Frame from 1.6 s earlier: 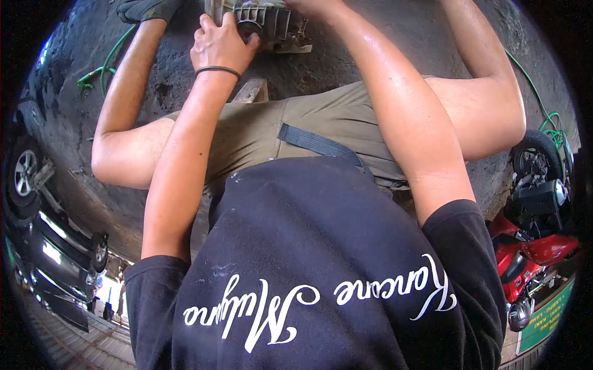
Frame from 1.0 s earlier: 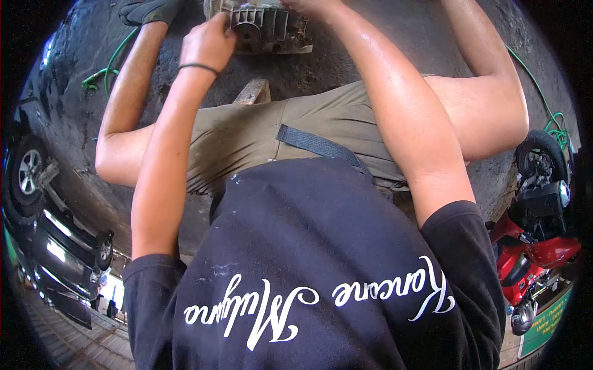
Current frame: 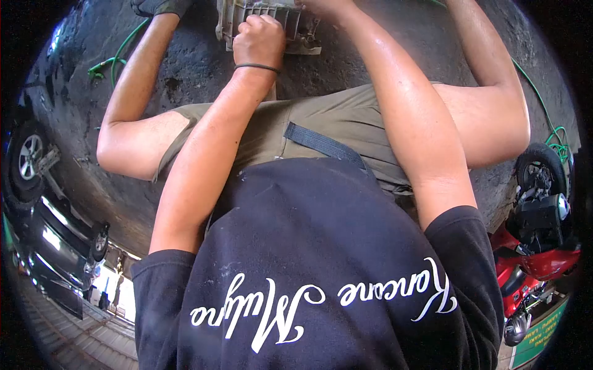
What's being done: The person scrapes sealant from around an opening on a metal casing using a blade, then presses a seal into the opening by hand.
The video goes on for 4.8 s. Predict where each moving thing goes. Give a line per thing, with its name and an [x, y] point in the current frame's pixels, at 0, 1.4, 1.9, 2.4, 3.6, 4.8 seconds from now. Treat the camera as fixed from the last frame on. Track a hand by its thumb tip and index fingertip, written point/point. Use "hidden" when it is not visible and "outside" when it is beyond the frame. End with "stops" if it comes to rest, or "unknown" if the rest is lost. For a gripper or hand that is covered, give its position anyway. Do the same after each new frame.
left hand: [264, 24]/[261, 28] [200, 16]/[204, 11] [263, 34]/outside [266, 33]/outside [269, 31]/outside [242, 29]/outside
right hand: outside outside [278, 24]/outside [276, 19]/outside [275, 15]/outside [270, 26]/outside

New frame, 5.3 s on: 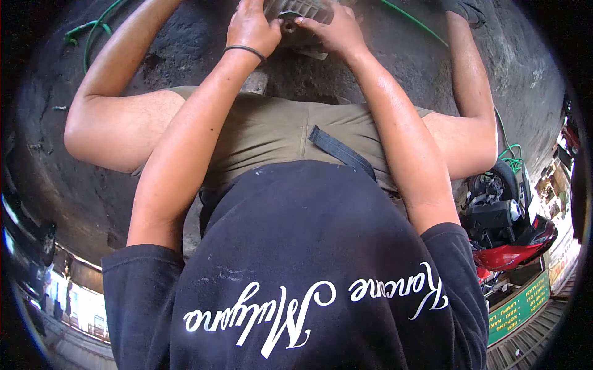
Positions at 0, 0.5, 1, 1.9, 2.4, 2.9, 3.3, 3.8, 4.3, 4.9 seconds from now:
left hand: [271, 20]/outside [276, 30]/outside [263, 23]/outside [278, 30]/outside [283, 35]/outside [283, 36]/outside [271, 39]/outside [264, 34]/outside [270, 5]/outside [272, 4]/outside

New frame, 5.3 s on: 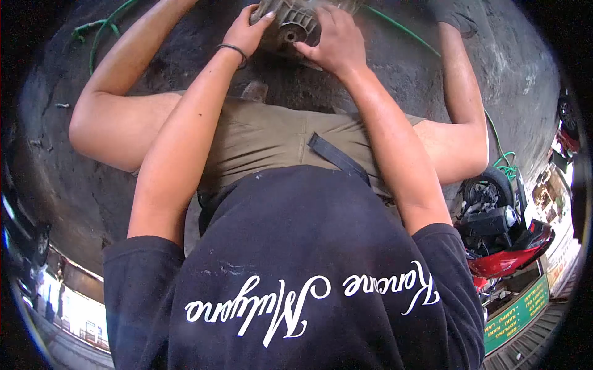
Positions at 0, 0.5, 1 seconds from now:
ribbed metal gearbox casing: [296, 22] [291, 27] [283, 27]
right hand: [297, 40]/[319, 8] [294, 41]/[311, 17] [303, 38]/[311, 31]

